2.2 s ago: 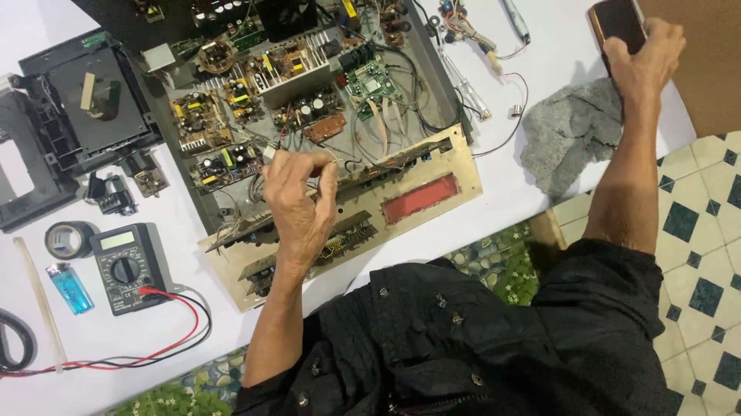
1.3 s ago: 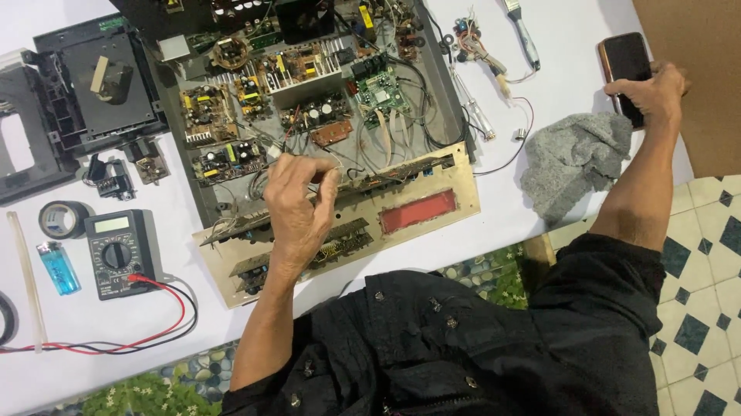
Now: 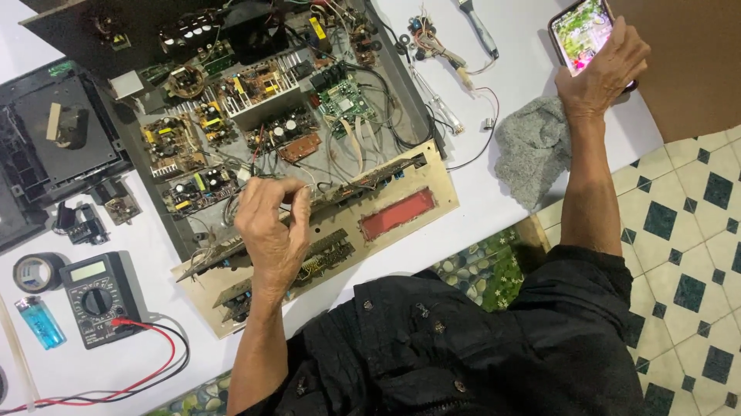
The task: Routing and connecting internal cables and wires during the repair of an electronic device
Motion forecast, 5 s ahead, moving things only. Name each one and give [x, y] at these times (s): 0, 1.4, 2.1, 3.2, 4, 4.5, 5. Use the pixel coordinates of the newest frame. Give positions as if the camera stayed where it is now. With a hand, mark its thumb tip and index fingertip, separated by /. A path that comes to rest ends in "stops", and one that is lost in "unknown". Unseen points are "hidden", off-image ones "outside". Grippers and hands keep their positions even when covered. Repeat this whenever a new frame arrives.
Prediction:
smartphone in brown case: [589, 44] [584, 43] [582, 53] [587, 55] [575, 59] stops
thin gray internal wire: [303, 185] [304, 183] [307, 183] [308, 185] [309, 185] [289, 180] [285, 184]
left hand: [307, 189]/[304, 189] [305, 189]/[305, 190] [309, 189]/[309, 189] [308, 191]/[308, 191] [309, 191]/[308, 190] [293, 186]/[293, 184] [292, 184]/[296, 184]
right hand: [571, 61]/[616, 18] [567, 70]/[618, 21] [567, 70]/[606, 31] [571, 69]/[605, 44] [601, 11]/[618, 11] [385, 104]/[379, 82] [293, 187]/[291, 178]

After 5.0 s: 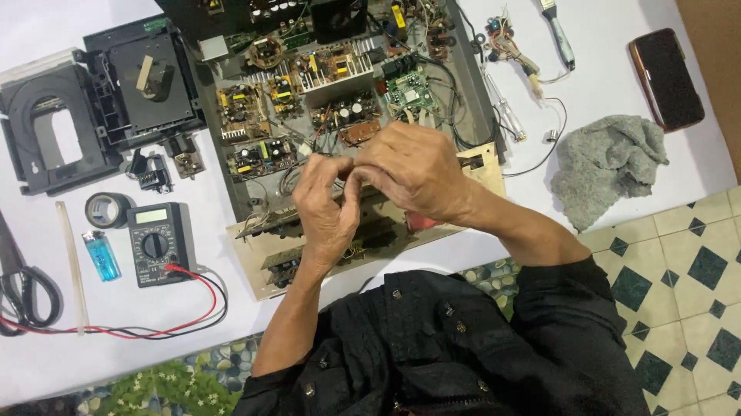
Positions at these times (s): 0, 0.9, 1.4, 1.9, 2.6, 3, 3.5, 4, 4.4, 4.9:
clear-handled screwdriver: [500, 109] [500, 109] [500, 109] [500, 109] [500, 109] [500, 109] [502, 107] [531, 100] [548, 86] [426, 96]
thin gray internal wire: [351, 165] [343, 159] [342, 157] [356, 159] [358, 159] [357, 157] [345, 156] [305, 160] [314, 156] [305, 160]
left hand: [357, 166]/[361, 167] [341, 158]/[347, 161] [346, 161]/[350, 164] [356, 160]/[358, 162] [351, 156]/[356, 159] [352, 156]/[360, 158] [337, 154]/[344, 163] [293, 163]/[293, 160] [298, 169]/[297, 173] [279, 177]/[286, 182]
right hand: [358, 169]/[357, 160] [347, 149]/[355, 150] [371, 156]/[379, 156] [381, 162]/[385, 162] [466, 116]/[468, 114] [538, 109]/[539, 105] [514, 119]/[518, 116] [544, 106]/[550, 99] [553, 96]/[563, 81] [431, 96]/[429, 84]

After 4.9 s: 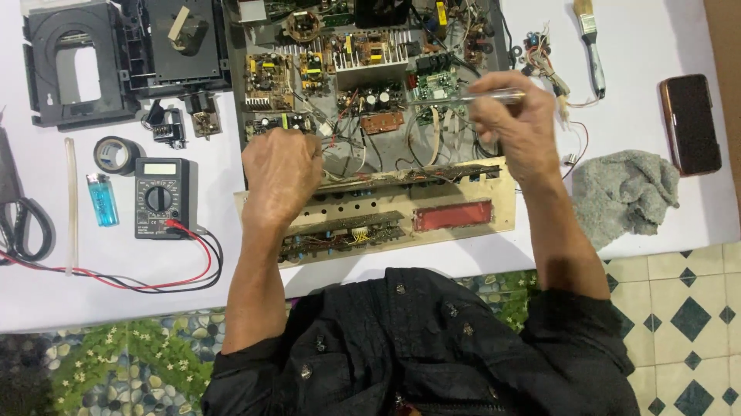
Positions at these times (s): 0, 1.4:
clear-handled screwdriver: [472, 98] [402, 119]
thin gray internal wire: [335, 142] [346, 160]
left hand: [306, 155]/[312, 161] [335, 161]/[329, 161]
right hand: [478, 99]/[478, 86] [404, 125]/[398, 115]

